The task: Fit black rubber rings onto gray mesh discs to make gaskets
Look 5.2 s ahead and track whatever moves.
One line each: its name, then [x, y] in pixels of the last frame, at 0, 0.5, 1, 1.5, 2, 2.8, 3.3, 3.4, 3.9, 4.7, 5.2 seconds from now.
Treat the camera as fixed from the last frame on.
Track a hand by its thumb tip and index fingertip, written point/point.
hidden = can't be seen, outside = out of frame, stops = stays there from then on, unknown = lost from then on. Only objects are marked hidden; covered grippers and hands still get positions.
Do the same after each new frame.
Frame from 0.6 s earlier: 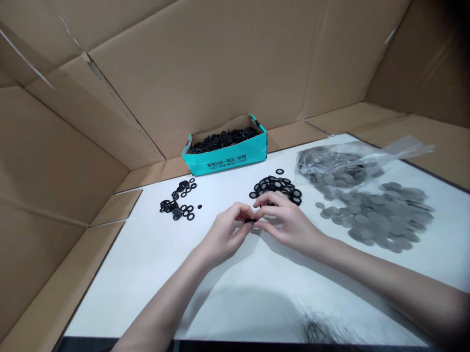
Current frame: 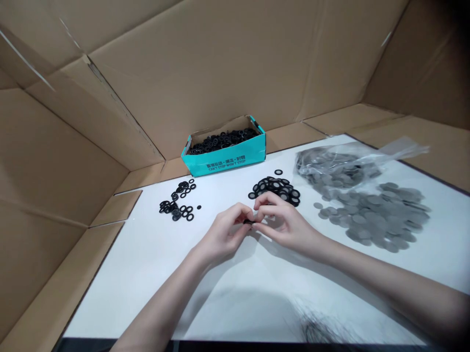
black rubber ring with mesh disc: [249, 222] [249, 221] [249, 222] [249, 222] [250, 224] [250, 224] [250, 221] [250, 222] [253, 223] [258, 210] [275, 185]
left hand: [250, 225]/[251, 223] [251, 225]/[251, 216] [251, 227]/[252, 222] [250, 227]/[250, 218] [250, 226]/[252, 224] [249, 228]/[254, 224] [255, 228]/[250, 212] [258, 230]/[248, 211] [260, 230]/[256, 214] [245, 220]/[250, 193] [173, 210]/[178, 205]
right hand: [255, 223]/[261, 230] [255, 219]/[256, 225] [256, 222]/[261, 229] [255, 222]/[258, 229] [256, 223]/[262, 231] [255, 223]/[261, 230] [252, 216]/[256, 225] [254, 212]/[256, 226] [247, 222]/[251, 228] [256, 209]/[258, 211] [277, 186]/[276, 186]

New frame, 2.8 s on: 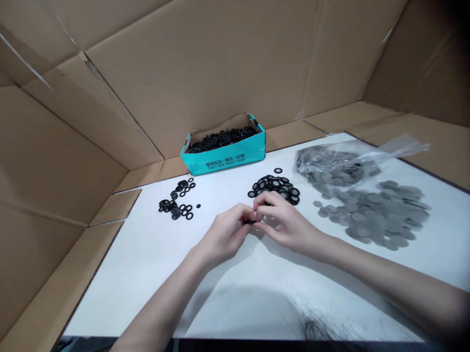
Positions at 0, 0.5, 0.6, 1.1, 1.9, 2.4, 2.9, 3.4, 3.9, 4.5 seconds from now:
black rubber ring with mesh disc: [250, 222] [249, 219] [250, 220] [252, 221] [257, 208] [275, 184] [274, 183] hidden hidden hidden
black rubber ring: hidden hidden hidden hidden hidden hidden [177, 212] [227, 224] [247, 232] [241, 221]
left hand: [249, 226]/[254, 223] [254, 226]/[249, 210] [257, 229]/[248, 210] [259, 229]/[255, 212] [244, 218]/[250, 192] [172, 209]/[178, 203] [174, 215]/[177, 211] [227, 223]/[224, 223] [249, 231]/[245, 232] [239, 221]/[240, 220]
right hand: [255, 221]/[261, 228] [252, 214]/[255, 224] [253, 211]/[255, 225] [247, 221]/[251, 226] [256, 207]/[257, 209] [277, 184]/[276, 184] [277, 183]/[272, 185] [252, 219]/[248, 217] [249, 236]/[247, 233] [252, 232]/[251, 234]

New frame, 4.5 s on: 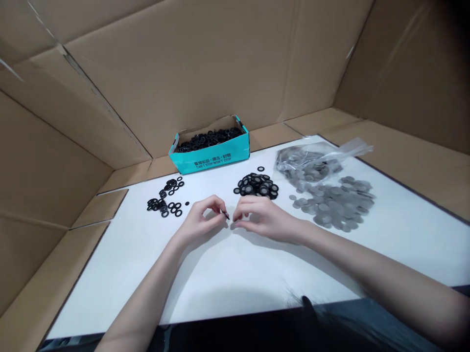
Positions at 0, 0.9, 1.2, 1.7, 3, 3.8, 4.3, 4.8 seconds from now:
gray mesh disc: hidden hidden hidden [315, 195] hidden [233, 208] stops
left hand: [224, 215]/[225, 214] [224, 215]/[226, 212] [224, 216]/[227, 214] [224, 215]/[226, 214] [230, 214]/[230, 211] [235, 216]/[230, 212] [235, 212]/[232, 213] [231, 210]/[231, 205]
right hand: [235, 224]/[235, 225] [297, 200]/[291, 202] [309, 200]/[306, 197] [316, 196]/[311, 196] [373, 300]/[392, 313] [228, 208]/[237, 209] [228, 210]/[238, 215] [234, 212]/[237, 216]

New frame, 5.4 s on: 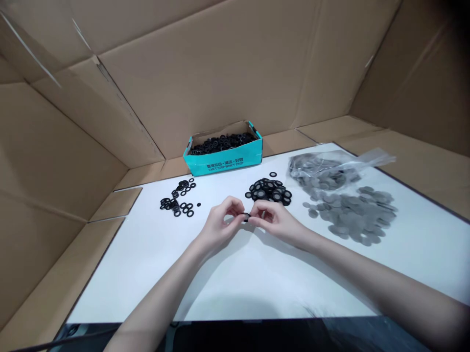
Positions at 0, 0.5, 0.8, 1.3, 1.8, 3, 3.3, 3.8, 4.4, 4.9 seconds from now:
left hand: [245, 214]/[243, 213] [247, 217]/[244, 216] [243, 220]/[245, 218] [246, 218]/[246, 215] [245, 221]/[249, 221] [248, 223]/[249, 219] [250, 221]/[245, 215] stops

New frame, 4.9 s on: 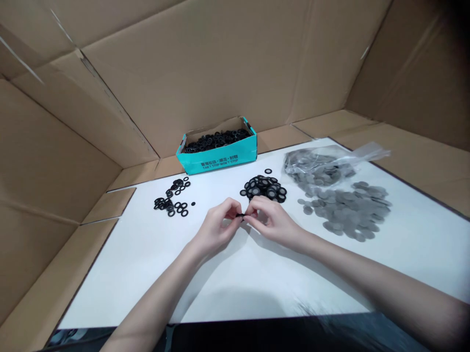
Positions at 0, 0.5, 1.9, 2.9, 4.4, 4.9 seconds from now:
black rubber ring: [241, 215] [241, 215] [243, 218] [251, 203] hidden hidden
gray mesh disc: hidden hidden [243, 218] [252, 203] hidden hidden
left hand: [241, 218]/[240, 216] [238, 219]/[240, 215] [248, 222]/[248, 211] [230, 208]/[234, 193] [185, 205]/[183, 204] [168, 189]/[167, 185]
right hand: [246, 216]/[251, 223] [244, 218]/[247, 221] [239, 220]/[249, 223] [251, 204]/[253, 206] [322, 187]/[314, 185] [333, 205]/[333, 205]

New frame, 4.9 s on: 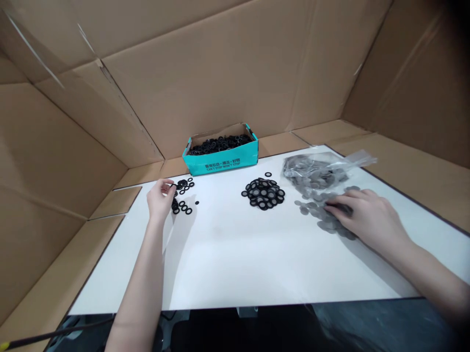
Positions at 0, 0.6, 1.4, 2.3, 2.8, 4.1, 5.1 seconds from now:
black rubber ring: [173, 186] [170, 185] [190, 186] [228, 202] [231, 203] [235, 205] [236, 207]
gray mesh disc: hidden [324, 206] [321, 195] [230, 202] [231, 201] [235, 204] [236, 207]
left hand: [174, 188]/[174, 184] [170, 185]/[169, 182] [191, 186]/[189, 183] [230, 204]/[227, 199] [235, 207]/[229, 197] [237, 205]/[235, 203] [234, 206]/[234, 204]
right hand: [328, 206]/[328, 206] [325, 205]/[328, 206] [324, 194]/[325, 196] [232, 201]/[233, 207] [234, 201]/[231, 204] [240, 208]/[239, 210] [242, 207]/[244, 211]

